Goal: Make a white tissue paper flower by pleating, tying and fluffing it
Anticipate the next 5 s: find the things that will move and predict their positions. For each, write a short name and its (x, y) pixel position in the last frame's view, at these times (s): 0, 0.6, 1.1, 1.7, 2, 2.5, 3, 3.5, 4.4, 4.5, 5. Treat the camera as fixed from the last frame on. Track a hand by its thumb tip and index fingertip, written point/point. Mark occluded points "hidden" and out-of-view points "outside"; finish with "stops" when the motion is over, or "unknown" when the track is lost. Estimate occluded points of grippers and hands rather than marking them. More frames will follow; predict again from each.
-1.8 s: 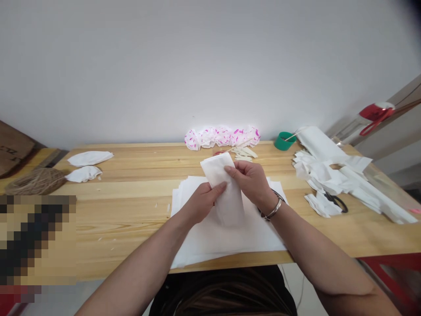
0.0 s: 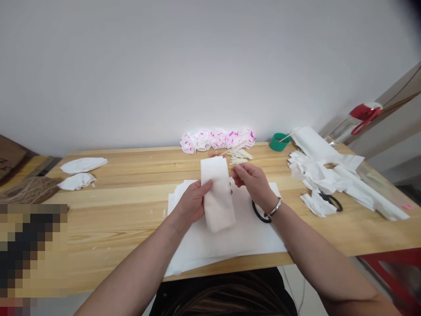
folded white tissue paper: (218, 193) (220, 194) (220, 194) (220, 194) (220, 194) (220, 195) (224, 195) (222, 197) (222, 201) stops
left hand: (216, 180)/(223, 179) (219, 184)/(223, 181) (222, 188)/(222, 181) (223, 189)/(220, 180) (222, 189)/(220, 179) (223, 189)/(223, 180) (225, 208)/(231, 190) (219, 183)/(228, 184) (224, 190)/(228, 189) (224, 190)/(229, 188) (225, 192)/(228, 193)
right hand: (235, 165)/(234, 175) (228, 174)/(230, 174) (228, 174)/(230, 175) (227, 176)/(230, 179) (226, 176)/(230, 181) (227, 176)/(231, 167) (231, 173)/(232, 179) (227, 176)/(228, 180) (228, 174)/(229, 183) stops

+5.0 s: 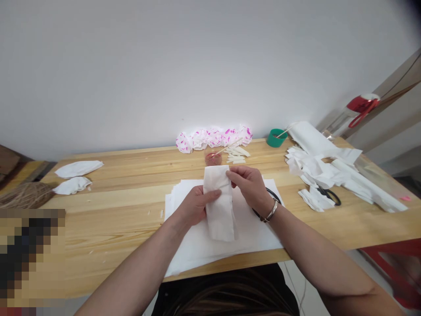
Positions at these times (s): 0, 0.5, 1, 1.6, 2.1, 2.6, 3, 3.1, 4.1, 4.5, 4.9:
right hand: (228, 173)/(228, 181) (228, 174)/(224, 179) (228, 176)/(228, 185) (228, 170)/(228, 182) (226, 172)/(232, 185) (224, 174)/(227, 177) (226, 174)/(230, 171) (225, 174)/(229, 170) (231, 178)/(231, 179) (220, 186)/(223, 169) (229, 169)/(231, 167)

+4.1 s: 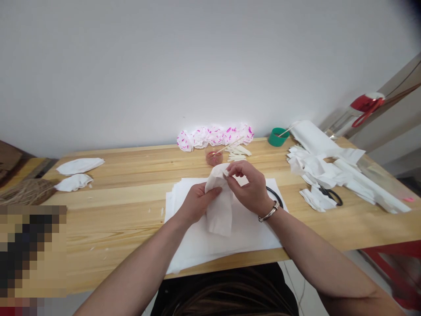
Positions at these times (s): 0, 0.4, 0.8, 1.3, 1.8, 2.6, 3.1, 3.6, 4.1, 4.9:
folded white tissue paper: (220, 199) (220, 200) (220, 199) (221, 201) (227, 188) (221, 194) (222, 194) (223, 207) (224, 206) (215, 185)
large black scissors: (270, 197) (270, 197) (270, 197) (270, 197) (270, 197) (270, 197) (270, 197) (270, 197) (270, 197) (259, 193)
left hand: (222, 188)/(222, 192) (222, 188)/(222, 193) (222, 189)/(223, 191) (223, 192)/(226, 192) (229, 214)/(238, 203) (221, 187)/(231, 189) (224, 191)/(232, 191) (229, 203)/(237, 207) (230, 204)/(236, 209) (217, 183)/(222, 184)
right hand: (232, 177)/(232, 178) (221, 185)/(224, 167) (230, 168)/(232, 166) (224, 173)/(233, 186) (234, 162)/(240, 176) (226, 170)/(233, 183) (228, 169)/(232, 181) (221, 190)/(219, 176) (232, 163)/(233, 168) (266, 198)/(267, 197)

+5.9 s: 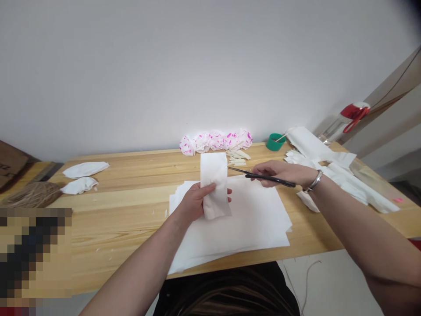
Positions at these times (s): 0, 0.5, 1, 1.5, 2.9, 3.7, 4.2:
large black scissors: (259, 176) (252, 172) (251, 173) (251, 172) (248, 171) (245, 173) (244, 174)
right hand: (257, 185)/(256, 184) (250, 181)/(257, 179) (247, 182)/(251, 181) (249, 180)/(257, 179) (246, 181)/(259, 178) (242, 183)/(256, 177) (241, 185)/(254, 177)

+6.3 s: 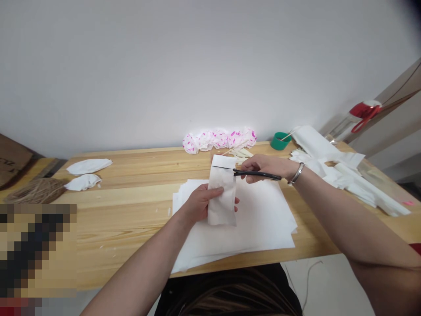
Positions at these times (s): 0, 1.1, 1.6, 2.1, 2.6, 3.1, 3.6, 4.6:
large black scissors: (248, 173) (244, 174) (245, 173) (246, 174) (247, 174) (247, 173) (243, 176) (238, 177)
left hand: (224, 189)/(231, 190) (224, 188)/(230, 190) (223, 188)/(228, 190) (224, 190)/(229, 193) (225, 191)/(230, 194) (224, 189)/(231, 189) (215, 176)/(220, 173) (214, 175)/(218, 175)
right hand: (242, 182)/(246, 180) (239, 183)/(249, 179) (240, 183)/(250, 181) (241, 185)/(255, 176) (242, 184)/(253, 179) (242, 183)/(254, 179) (237, 185)/(253, 180) (232, 189)/(249, 179)

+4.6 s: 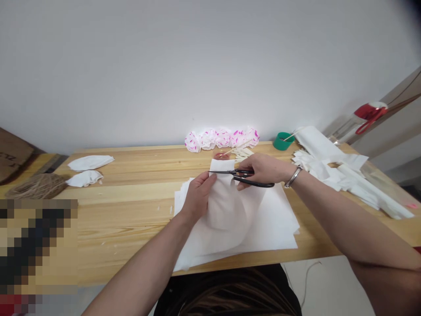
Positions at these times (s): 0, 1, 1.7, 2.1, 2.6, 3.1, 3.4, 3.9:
folded white tissue paper: (224, 197) (227, 199) (226, 198) (217, 190) (213, 183) (207, 178) (217, 174) (235, 212)
large black scissors: (242, 176) (244, 180) (248, 172) (278, 209) (259, 204) (267, 197) stops
left hand: (217, 174)/(221, 174) (221, 177)/(223, 180) (216, 173)/(218, 175) (207, 171)/(208, 170) (197, 169)/(199, 165) (191, 167)/(193, 164) (184, 163)/(202, 160) (232, 202)/(238, 203)
right hand: (236, 188)/(252, 178) (237, 191)/(253, 184) (243, 184)/(245, 182) (283, 227)/(269, 217) (260, 207)/(270, 207) (216, 193)/(219, 175) (234, 178)/(233, 179) (241, 197)/(236, 195)

